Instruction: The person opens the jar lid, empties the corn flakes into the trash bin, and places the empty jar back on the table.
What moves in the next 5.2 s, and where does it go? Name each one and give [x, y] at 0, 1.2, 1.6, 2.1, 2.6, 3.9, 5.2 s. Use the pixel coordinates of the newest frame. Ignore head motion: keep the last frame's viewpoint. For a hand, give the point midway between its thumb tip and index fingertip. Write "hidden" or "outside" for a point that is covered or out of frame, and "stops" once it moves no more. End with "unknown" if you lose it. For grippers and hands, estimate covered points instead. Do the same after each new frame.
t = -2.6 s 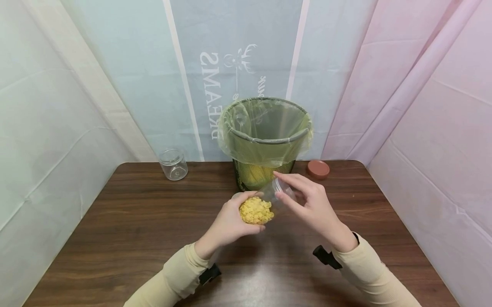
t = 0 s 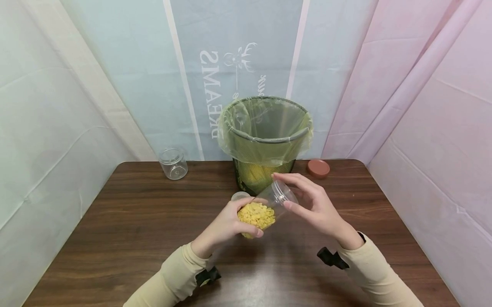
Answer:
tall clear plastic jar: [266, 207] [265, 210] [264, 208] [257, 203] [250, 199] [230, 195] [213, 198]
clear plastic jar lid: [284, 193] [286, 194] [290, 189] [298, 192] [308, 189] [318, 182] [324, 180]
left hand: [269, 220] [270, 223] [269, 221] [265, 217] [257, 213] [239, 206] [223, 208]
right hand: [284, 190] [286, 193] [292, 189] [299, 193] [308, 189] [318, 181] [327, 180]

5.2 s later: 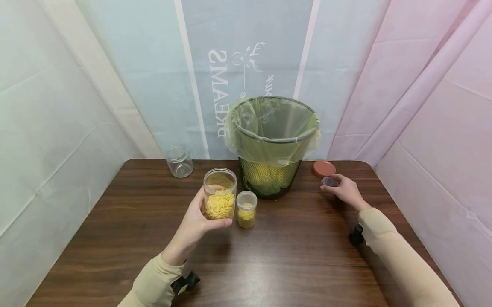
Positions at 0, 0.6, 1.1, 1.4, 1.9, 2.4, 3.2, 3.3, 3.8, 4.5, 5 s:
tall clear plastic jar: [220, 196] [221, 197] [220, 197] [220, 197] [220, 197] [221, 196] [224, 188] [225, 187] [229, 179] [232, 169] [227, 159]
left hand: [229, 206] [230, 208] [229, 208] [229, 208] [229, 209] [230, 207] [235, 198] [235, 196] [239, 188] [243, 177] [238, 168]
right hand: [333, 182] [334, 182] [334, 183] [332, 183] [332, 185] [332, 185] [338, 179] [338, 178] [339, 177] [335, 161] [326, 139]

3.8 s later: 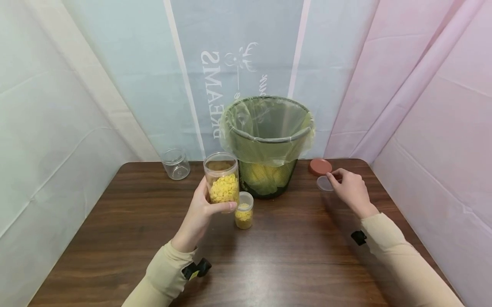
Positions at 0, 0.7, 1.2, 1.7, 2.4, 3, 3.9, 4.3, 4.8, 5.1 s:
tall clear plastic jar: [223, 181] [226, 171] [220, 161] [220, 156] [228, 144] [234, 127] [239, 111] [240, 105] [240, 108] [240, 110]
left hand: [234, 189] [237, 178] [232, 169] [232, 163] [235, 152] [237, 136] [234, 114] [235, 105] stops
right hand: [335, 175] [330, 160] [320, 138] [315, 123] stops

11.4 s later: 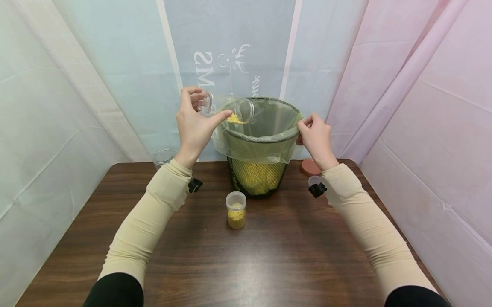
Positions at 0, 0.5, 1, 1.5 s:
left hand: [219, 100] [223, 98] [228, 97] [232, 95]

